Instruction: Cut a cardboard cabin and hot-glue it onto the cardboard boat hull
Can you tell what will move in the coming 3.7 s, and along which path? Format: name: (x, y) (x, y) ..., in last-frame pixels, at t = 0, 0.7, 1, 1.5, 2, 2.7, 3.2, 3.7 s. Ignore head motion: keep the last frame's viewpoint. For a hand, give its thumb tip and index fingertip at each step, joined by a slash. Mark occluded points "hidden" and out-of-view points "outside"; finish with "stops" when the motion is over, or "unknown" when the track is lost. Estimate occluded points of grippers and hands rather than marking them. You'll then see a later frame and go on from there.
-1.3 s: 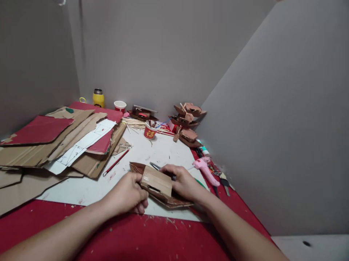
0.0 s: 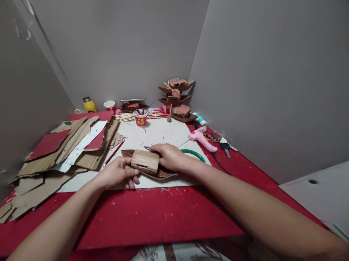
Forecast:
tan cardboard cabin piece: (145, 162) (139, 156) (130, 150) (120, 143) (115, 142) (130, 169) (132, 163) (141, 197)
scissors with orange and green handles: (182, 152) (182, 152) (182, 152) (172, 156) (189, 137) (159, 151) (162, 144) (159, 163)
left hand: (144, 172)/(141, 171) (137, 167)/(138, 166) (131, 159)/(135, 154) (125, 151)/(124, 144) (119, 150)/(119, 143) (120, 152)/(132, 149) (125, 154)/(131, 146) (148, 178)/(150, 174)
right hand: (159, 158)/(150, 158) (154, 148)/(145, 148) (161, 143)/(155, 138) (189, 169)/(185, 165) (187, 153)/(188, 151) (140, 172)/(148, 160) (146, 160)/(151, 154) (150, 183)/(149, 169)

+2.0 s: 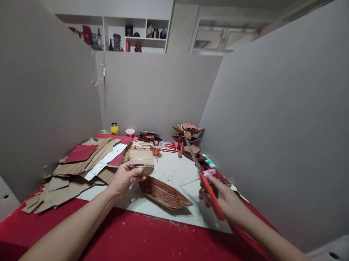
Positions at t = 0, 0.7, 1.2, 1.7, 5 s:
tan cardboard cabin piece: (142, 162) (152, 186) (152, 183) (161, 211) (136, 177)
scissors with orange and green handles: (201, 175) (173, 180) (175, 177) (169, 194) (175, 223)
left hand: (145, 168)/(144, 163) (147, 170)/(154, 171) (149, 173)/(152, 168) (168, 195)/(169, 195) (137, 176)/(139, 174)
right hand: (199, 187)/(200, 186) (161, 190)/(167, 183) (165, 182)/(168, 179) (169, 201)/(168, 189) (176, 216)/(189, 216)

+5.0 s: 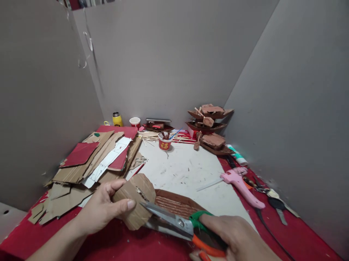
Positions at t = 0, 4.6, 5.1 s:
tan cardboard cabin piece: (135, 202) (142, 217) (139, 215)
left hand: (135, 202)/(140, 195) (141, 205)/(146, 206) (136, 205)/(141, 208)

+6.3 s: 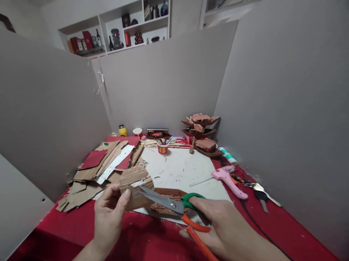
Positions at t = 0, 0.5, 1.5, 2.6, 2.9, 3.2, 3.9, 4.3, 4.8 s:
tan cardboard cabin piece: (137, 186) (142, 189) (142, 193) (136, 181) (140, 180) (146, 187) (143, 195) (144, 195) (136, 185)
left hand: (129, 190)/(128, 190) (135, 191)/(134, 191) (133, 188)/(129, 187) (130, 184)/(122, 186) (133, 187)/(126, 188) (138, 190)/(131, 192) (135, 188)/(129, 190) (134, 187)/(129, 190) (127, 185)/(121, 187)
right hand: (182, 228)/(194, 223) (183, 226)/(195, 221) (182, 235)/(196, 231) (177, 228)/(190, 220) (179, 223)/(190, 215) (180, 231)/(196, 225) (178, 233)/(192, 227) (176, 233)/(192, 231) (184, 230)/(196, 223)

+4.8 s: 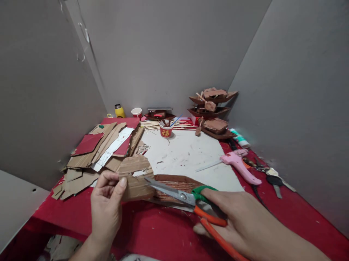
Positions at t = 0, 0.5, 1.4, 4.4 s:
tan cardboard cabin piece: (136, 178) (136, 182) (144, 195) (113, 194)
scissors with orange and green handles: (190, 199) (190, 197) (186, 214) hidden
left hand: (125, 179)/(119, 181) (125, 175)/(119, 175) (134, 184)/(134, 180) (121, 182)/(131, 182)
right hand: (194, 225)/(208, 216) (195, 222)/(206, 217) (189, 238)/(200, 240) unknown

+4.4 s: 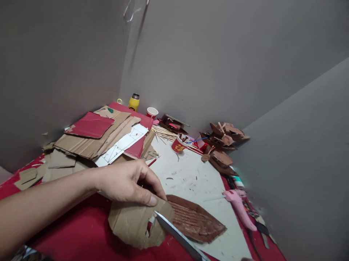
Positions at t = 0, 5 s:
tan cardboard cabin piece: (140, 221) (165, 200)
left hand: (158, 207)/(169, 209) (175, 221)/(177, 215)

